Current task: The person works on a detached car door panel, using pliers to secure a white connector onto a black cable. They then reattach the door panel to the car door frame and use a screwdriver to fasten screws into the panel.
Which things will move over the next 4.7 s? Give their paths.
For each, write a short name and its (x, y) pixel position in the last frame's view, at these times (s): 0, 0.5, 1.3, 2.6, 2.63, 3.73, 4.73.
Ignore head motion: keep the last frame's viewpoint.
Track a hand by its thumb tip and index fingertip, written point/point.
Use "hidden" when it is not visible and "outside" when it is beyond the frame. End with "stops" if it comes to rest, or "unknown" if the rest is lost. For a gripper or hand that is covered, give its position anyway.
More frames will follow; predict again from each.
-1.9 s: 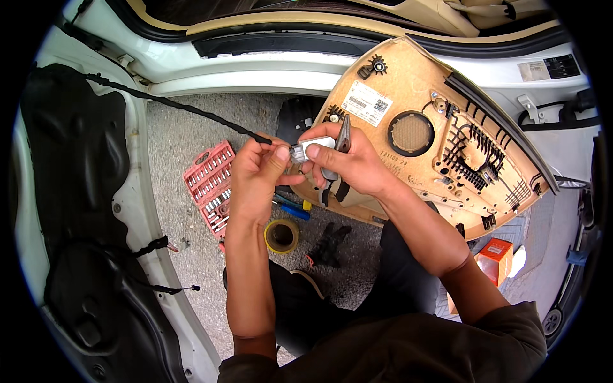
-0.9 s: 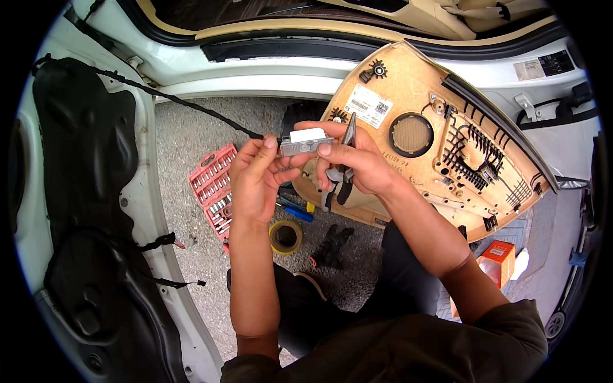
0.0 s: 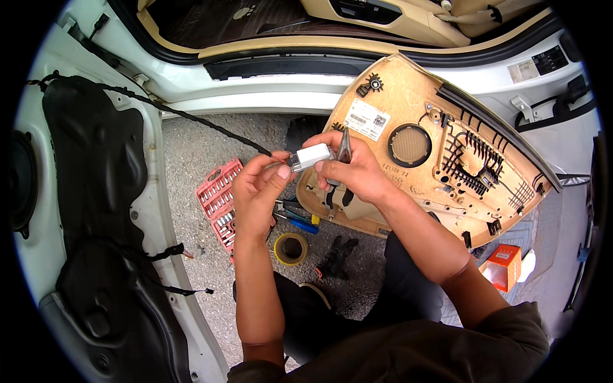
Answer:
needle-nose pliers: (342, 163) (334, 157) (317, 166) (351, 158) (351, 158) (374, 176) (368, 177)
white connector module: (310, 157) (312, 156) (299, 166) (323, 161) (323, 161) (339, 154) (342, 172)
black wrapped cable: (196, 119) (204, 123) (186, 147) (188, 157) (189, 157) (181, 139) (168, 143)
left hand: (284, 166)/(284, 158) (290, 171)/(281, 163) (287, 180)/(283, 167) (277, 173)/(280, 162) (278, 171)/(279, 162) (245, 171)/(246, 155) (324, 168)/(329, 164)
right hand: (316, 167)/(306, 148) (309, 173)/(307, 157) (300, 179)/(294, 162) (322, 172)/(314, 160) (322, 173)/(314, 160) (345, 158)/(331, 150) (338, 187)/(338, 171)

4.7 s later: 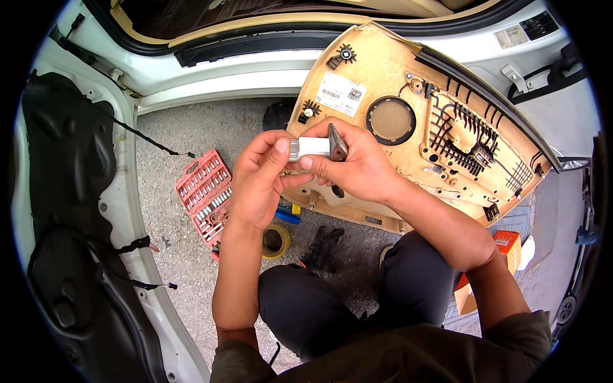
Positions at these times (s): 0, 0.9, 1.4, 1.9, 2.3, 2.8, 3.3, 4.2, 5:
beige door trim panel: (420, 132) (420, 132) (420, 132) (420, 132) (420, 132) (420, 132) (420, 132) (406, 144) (410, 151)
needle-nose pliers: (337, 151) (334, 172) (330, 176) (297, 185) (217, 210) (228, 220) (223, 210) stops
white connector module: (309, 148) (216, 190) (206, 194) stops
left hand: (284, 143)/(292, 140) (210, 194)/(212, 192) (194, 202)/(191, 202) (308, 203)/(288, 179) (227, 225)/(214, 217) (227, 232)/(216, 217) (234, 190)/(224, 179) (295, 104)/(294, 104) (301, 111)/(295, 106)
right hand: (303, 164)/(303, 147) (307, 174)/(308, 170) (305, 174)/(309, 180) (281, 165)/(273, 174) (289, 201)/(284, 194) (290, 208)/(287, 204) (485, 57)/(479, 47) (488, 113)/(499, 98) (492, 114)/(498, 101)

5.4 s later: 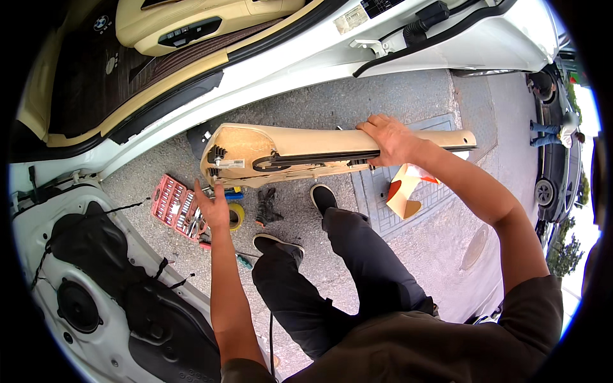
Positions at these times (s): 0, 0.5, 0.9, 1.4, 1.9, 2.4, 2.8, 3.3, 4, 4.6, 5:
beige door trim panel: (321, 155) (334, 171) (320, 168) (304, 164) (298, 188) (311, 231) (324, 232) (357, 207) (350, 244) (344, 235) (314, 167)
left hand: (218, 184)/(198, 181) (292, 196)/(284, 190) (294, 194)/(298, 178) (312, 204)/(300, 186) (326, 215)/(305, 203) (329, 239)/(316, 226) (316, 242)/(311, 234) (325, 240)/(319, 231) (337, 243)/(329, 231) (340, 242)/(331, 227) (332, 233)/(319, 215)
right hand: (372, 157)/(360, 123) (366, 189)/(362, 151) (372, 174)/(370, 148) (372, 189)/(373, 153) (377, 198)/(380, 160) (370, 202)/(367, 160) (384, 212)/(380, 165) (414, 199)/(405, 168) (419, 202)/(412, 179) (412, 202)/(407, 174) (379, 214)/(380, 172)

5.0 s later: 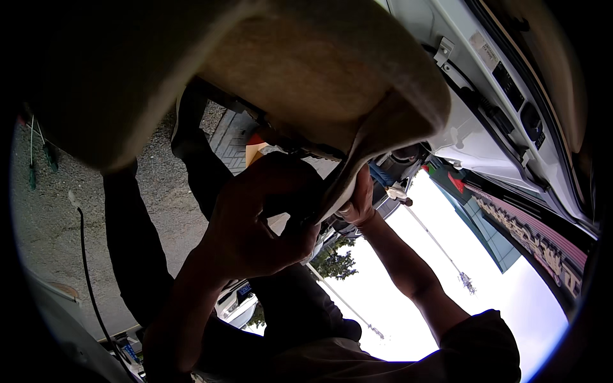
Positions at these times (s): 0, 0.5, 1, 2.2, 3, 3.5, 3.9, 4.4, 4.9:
beige door trim panel: (259, 72) (299, 129) (296, 122) (223, 113) outside hidden hidden hidden hidden
left hand: (314, 229)/(318, 187) (303, 193)/(295, 150) (282, 145)/(275, 121) (187, 304)/(184, 296) (340, 364)/(307, 366) outside outside outside unknown
right hand: (341, 208)/(346, 150) (333, 194)/(346, 136) (316, 177)/(347, 116) (307, 178)/(321, 138) outside unknown

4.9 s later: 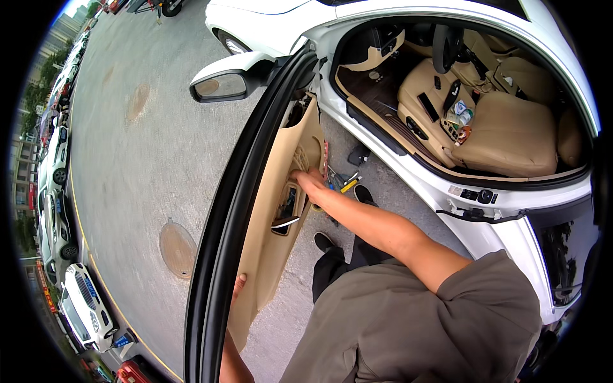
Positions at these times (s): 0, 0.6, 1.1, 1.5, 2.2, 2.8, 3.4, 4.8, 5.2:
beige door trim panel: (280, 211) (281, 185) (277, 180) (280, 176) (297, 180) (296, 180) (257, 220) (272, 235) (269, 237)
left hand: (249, 277)/(221, 266) (237, 238)/(207, 234) (232, 235)/(213, 244) (234, 239)/(212, 245) (232, 294)/(218, 301) (208, 306)/(204, 303) (215, 310)/(217, 311) (223, 316)/(226, 310) (210, 312)/(216, 306)
right hand: (293, 172)/(296, 172) (290, 153)/(294, 156) (289, 151)/(288, 152) (286, 142)/(288, 144) (297, 136)/(300, 139) (299, 129)/(301, 133) (301, 133)/(302, 139) (318, 129)/(313, 133) (318, 127)/(312, 131)

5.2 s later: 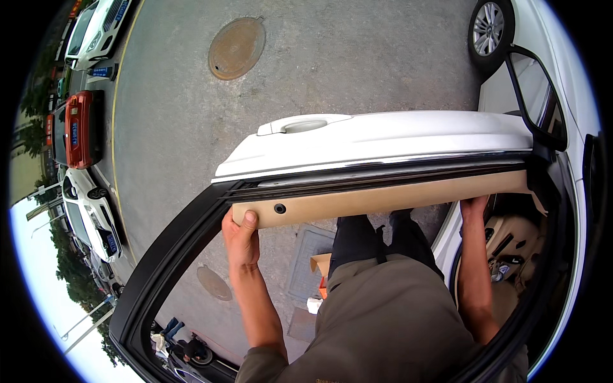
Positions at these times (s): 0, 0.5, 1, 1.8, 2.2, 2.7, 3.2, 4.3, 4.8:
beige door trim panel: (378, 197) (380, 195) (381, 191) (394, 209) (375, 224) (378, 251) (368, 316) (339, 310) (338, 311)
left hand: (251, 213)/(253, 193) (255, 208)/(259, 194) (239, 201)/(259, 196) (220, 225)/(240, 224) (230, 220)/(241, 219) (267, 312)/(263, 285) (343, 343)/(344, 326) (368, 317)/(378, 306) (378, 315)/(393, 315)
right hand: (485, 175)/(477, 165) (484, 172)/(475, 165) (481, 171)/(473, 164) (457, 198)/(453, 190) (444, 222)/(438, 214) (422, 230)/(416, 225) (411, 283)/(413, 275) (364, 317)/(381, 318) (362, 318)/(381, 316)

